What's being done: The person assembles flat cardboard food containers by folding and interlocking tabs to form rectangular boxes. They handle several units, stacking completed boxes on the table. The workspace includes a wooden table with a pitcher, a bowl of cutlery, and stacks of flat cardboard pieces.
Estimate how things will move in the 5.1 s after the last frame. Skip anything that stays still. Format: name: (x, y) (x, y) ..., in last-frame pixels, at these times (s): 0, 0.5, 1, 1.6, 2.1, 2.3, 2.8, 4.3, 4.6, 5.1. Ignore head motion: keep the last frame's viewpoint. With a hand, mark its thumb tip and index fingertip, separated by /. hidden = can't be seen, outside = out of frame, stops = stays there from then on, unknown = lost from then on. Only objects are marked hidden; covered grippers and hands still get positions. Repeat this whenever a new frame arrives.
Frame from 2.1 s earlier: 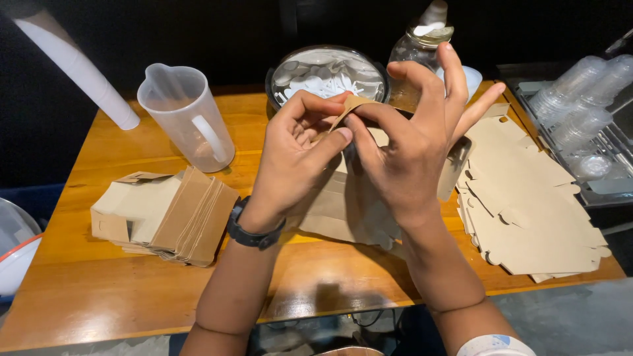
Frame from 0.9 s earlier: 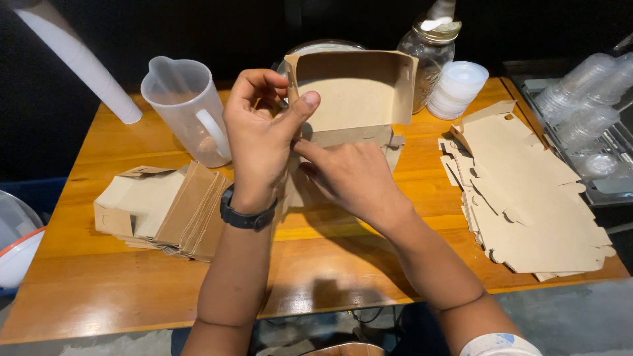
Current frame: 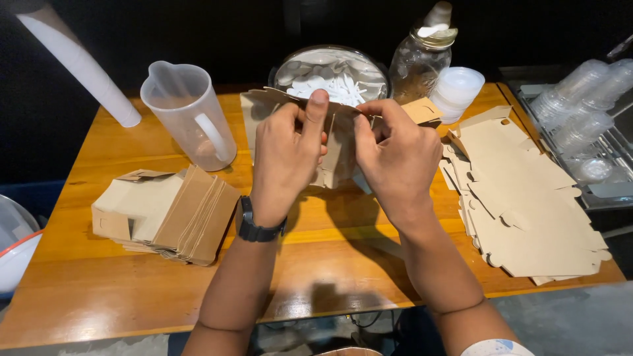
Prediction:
brown cardboard food box: (336, 140) (324, 162) (338, 147) (331, 112) (328, 105) (331, 115) (340, 110) (335, 108) (342, 99) (365, 99)
left hand: (324, 92)/(317, 137) (307, 115)/(317, 127) (323, 114)/(294, 104) (337, 122)/(327, 97) (331, 118)/(330, 112) (335, 114)/(334, 116) (341, 104)/(341, 104) (334, 108)/(336, 111) (347, 118)/(351, 111) (355, 128)/(353, 128)
right hand: (365, 122)/(361, 115) (352, 136)/(346, 128) (347, 139)/(341, 110) (362, 116)/(370, 121) (358, 109)/(364, 113) (358, 108)/(367, 110) (363, 106)/(373, 107) (360, 110)/(366, 107) (384, 97)/(389, 83) (386, 109)/(422, 89)

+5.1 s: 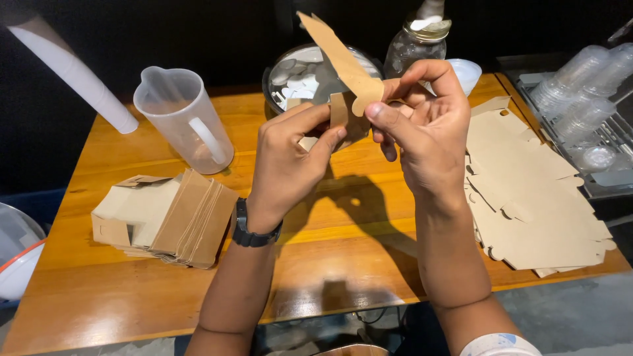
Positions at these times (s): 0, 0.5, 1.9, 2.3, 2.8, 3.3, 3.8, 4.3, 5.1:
brown cardboard food box: (349, 97) (348, 96) (310, 86) (298, 117) (332, 157) (335, 158) (326, 163) (345, 163) (325, 100)
left hand: (341, 126)/(339, 126) (343, 129)/(334, 137) (376, 164)/(361, 130) (264, 80)/(265, 72) (319, 113)/(328, 110) (320, 108)/(329, 107) (323, 104)/(328, 102) (321, 109)/(300, 103) (327, 104)/(329, 125)
right hand: (371, 106)/(406, 84) (361, 102)/(407, 86) (365, 101)/(386, 62) (306, 183)/(319, 148) (386, 96)/(378, 56) (381, 99)/(374, 82) (369, 96)/(352, 98) (343, 120)/(342, 120) (330, 132)/(332, 120)

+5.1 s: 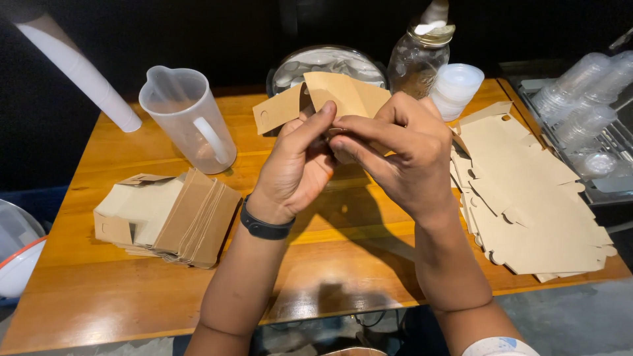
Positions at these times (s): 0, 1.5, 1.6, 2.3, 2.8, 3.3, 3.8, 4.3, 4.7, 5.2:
brown cardboard food box: (331, 102) (294, 97) (294, 100) (291, 105) (291, 109) (293, 113) (293, 123) (303, 137) (320, 112) (328, 109)
left hand: (333, 106)/(334, 127) (328, 115)/(327, 95) (324, 113)/(324, 90) (326, 118)/(330, 110) (336, 125)/(333, 106) (342, 127)/(343, 107) (355, 144)/(354, 145) (308, 186)/(285, 175) (305, 190)/(326, 146) (303, 185)/(351, 123)
right hand: (335, 133)/(338, 121) (368, 114)/(381, 114) (369, 115)/(378, 115) (355, 118)/(371, 126) (352, 116)/(365, 115) (359, 115)/(370, 120) (367, 121)/(358, 106) (372, 154)/(343, 155) (370, 149)/(338, 144) (364, 146)/(363, 153)

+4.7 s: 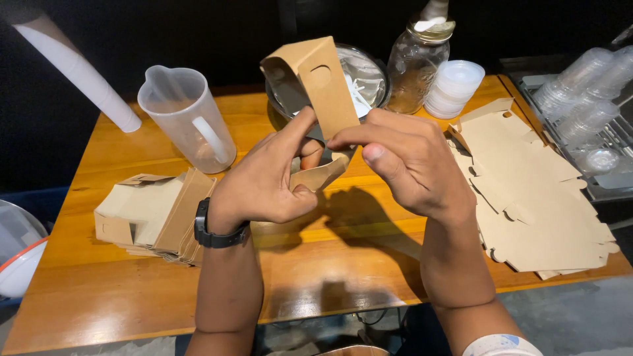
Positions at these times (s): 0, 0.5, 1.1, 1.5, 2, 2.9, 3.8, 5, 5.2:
brown cardboard food box: (318, 111) (326, 108) (311, 131) (324, 120) (323, 108) (297, 121) (297, 112) (305, 118) (302, 122)
left hand: (304, 189)/(324, 145) (302, 184)/(349, 122) (339, 166)/(342, 156) (360, 155)/(368, 118) (356, 133)/(351, 149) (337, 143)/(342, 126) (351, 147)/(347, 115) (352, 133)/(343, 134) (348, 132)/(339, 128)
right hand: (369, 147)/(337, 143) (363, 145)/(362, 152) (361, 127)/(355, 119) (382, 100)/(385, 89) (369, 115)/(375, 74) (378, 121)/(358, 98) (360, 115)/(387, 90) (374, 105)/(410, 73) (367, 107)/(399, 85)

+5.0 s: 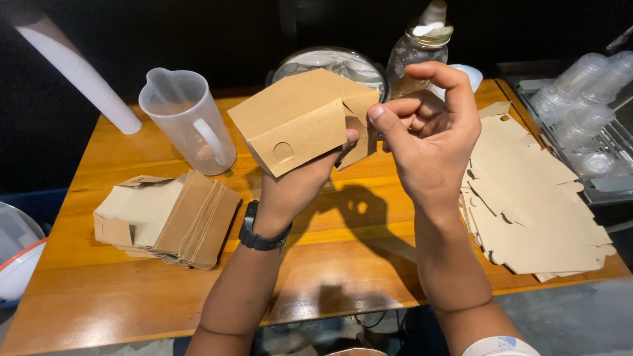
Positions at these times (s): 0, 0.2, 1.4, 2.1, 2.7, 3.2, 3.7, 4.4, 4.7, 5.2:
brown cardboard food box: (307, 119) (303, 123) (304, 119) (320, 105) (345, 82) (315, 133) (332, 165) (349, 181) (352, 179) (169, 174)
left hand: (353, 134)/(344, 135) (348, 133)/(340, 129) (336, 126)/(342, 106) (291, 100)/(316, 72) (218, 99)/(232, 47) (211, 80)/(210, 64) (297, 102)/(296, 87) (305, 124)/(318, 104) (302, 126)/(316, 106) (67, 168)/(19, 137)
right hand: (374, 106)/(410, 75) (367, 108)/(399, 87) (346, 152)/(361, 56) (327, 134)/(366, 43) (465, 87)/(412, 31) (473, 57)/(412, 56) (403, 109)/(388, 86) (399, 114)/(390, 101) (395, 107)/(388, 95) (253, 157)/(252, 124)

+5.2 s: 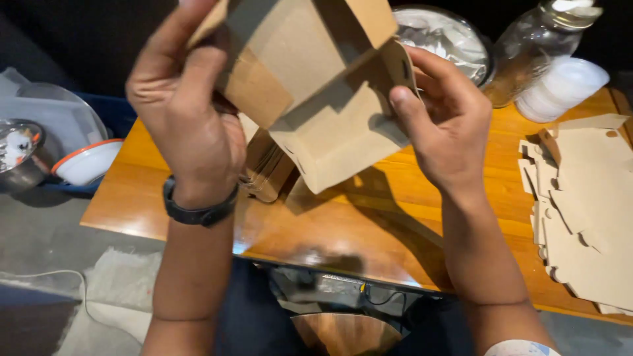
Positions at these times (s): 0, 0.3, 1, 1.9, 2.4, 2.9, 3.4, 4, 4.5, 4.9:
brown cardboard food box: (312, 84) (173, 87) (202, 115) (233, 120) (261, 131) (256, 138) (259, 142) (267, 178) (289, 190) (299, 172)
stack of folded cardboard boxes: (265, 168) (265, 168) (265, 168) (265, 168) (269, 204) (269, 203) (273, 202) (272, 191) (292, 200) (300, 182)
left hand: (224, 51)/(201, 2) (77, 43)/(62, 31) (144, 113)/(143, 104) (228, 164)/(217, 167) (219, 173)/(222, 168) (222, 188)/(218, 174) (210, 158)/(197, 157) (236, 153)/(215, 128) (251, 147)/(245, 153) (288, 173)/(251, 126)
right hand: (397, 90)/(404, 53) (245, 49)/(254, 54) (251, 79)/(236, 82) (282, 149)/(278, 111) (309, 178)/(308, 138) (284, 178)/(311, 131) (277, 133)/(288, 112) (278, 125)/(267, 96) (282, 141)/(281, 112) (299, 108)/(325, 112)

